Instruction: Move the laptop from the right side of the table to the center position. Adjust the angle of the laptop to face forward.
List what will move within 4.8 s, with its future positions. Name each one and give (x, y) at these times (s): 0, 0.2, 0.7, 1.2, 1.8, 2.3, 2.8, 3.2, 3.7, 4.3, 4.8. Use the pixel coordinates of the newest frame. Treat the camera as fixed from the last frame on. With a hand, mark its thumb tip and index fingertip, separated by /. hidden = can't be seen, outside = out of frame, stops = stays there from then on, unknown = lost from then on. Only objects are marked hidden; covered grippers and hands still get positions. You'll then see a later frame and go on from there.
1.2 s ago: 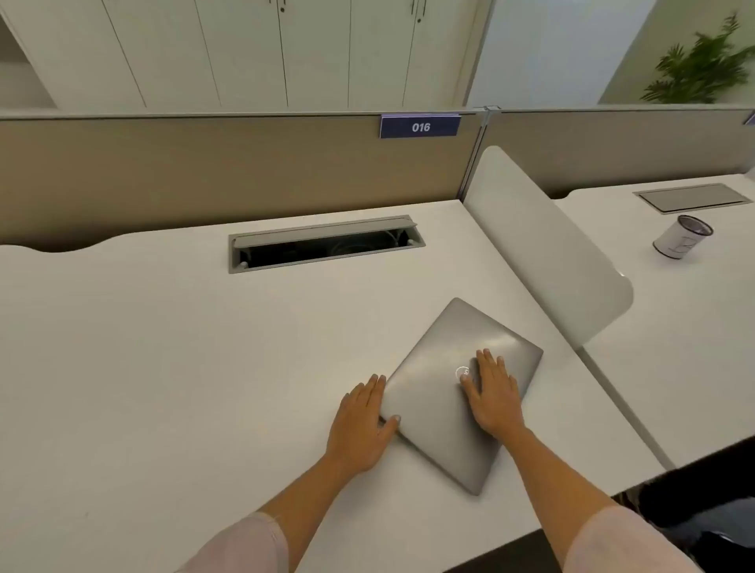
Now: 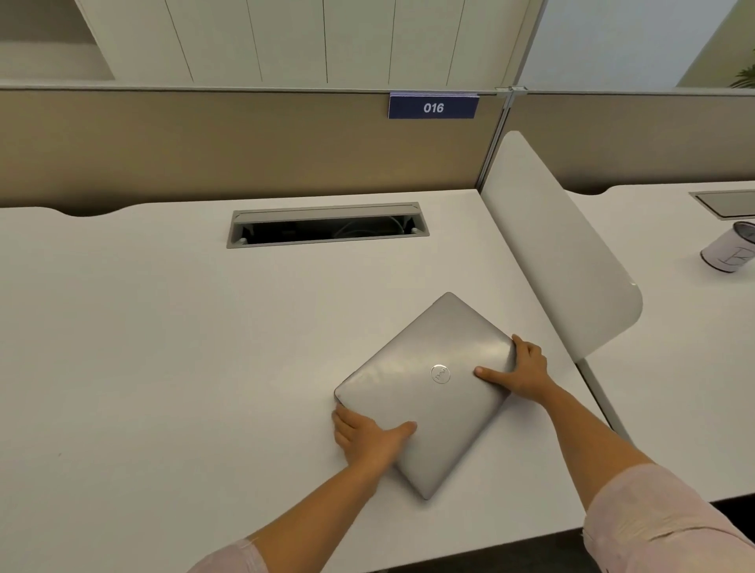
silver Dell laptop: (436, 384) (437, 384) (429, 383) (370, 383) (269, 372) (241, 361) (239, 359) (235, 357) (234, 358) (232, 349) (229, 344)
left hand: (413, 420)/(334, 407) (424, 405)/(353, 417) (385, 364)/(349, 394) (311, 365)/(286, 398) (192, 348)/(185, 376) (160, 336)/(152, 363) (180, 339)/(137, 373) (221, 390)/(156, 359) (235, 430)/(213, 377) (210, 426)/(207, 367) (192, 413)/(199, 349)
right hand: (475, 370)/(516, 337) (474, 370)/(514, 340) (465, 369)/(508, 349) (409, 365)/(451, 340) (311, 350)/(361, 324) (283, 343)/(336, 320) (282, 341)/(335, 322) (277, 352)/(311, 309) (274, 392)/(297, 317) (260, 392)/(297, 328) (257, 392)/(296, 337)

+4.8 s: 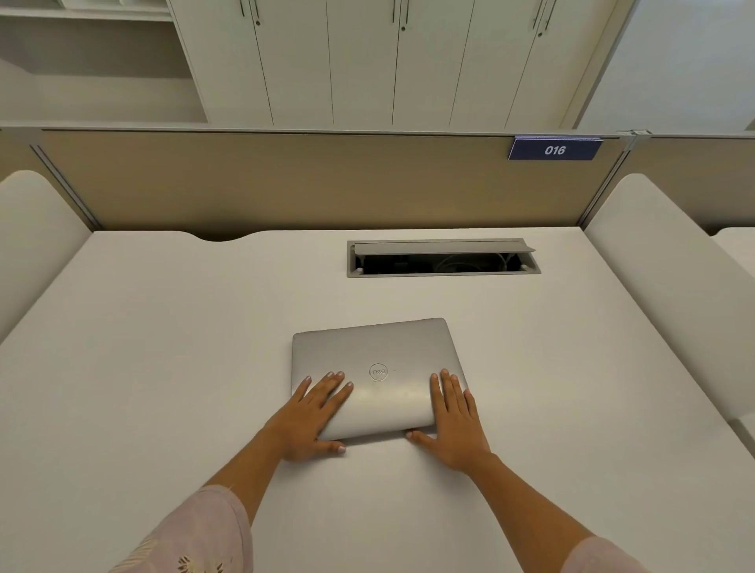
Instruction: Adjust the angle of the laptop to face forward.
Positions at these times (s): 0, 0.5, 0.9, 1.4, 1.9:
left hand: (350, 446)/(348, 380) (341, 436)/(337, 382) (332, 444)/(328, 412) (336, 420)/(336, 381) (333, 416)/(334, 379)
right hand: (406, 428)/(437, 374) (406, 428)/(432, 378) (419, 423)/(422, 383) (418, 411)/(419, 372) (416, 411)/(418, 373)

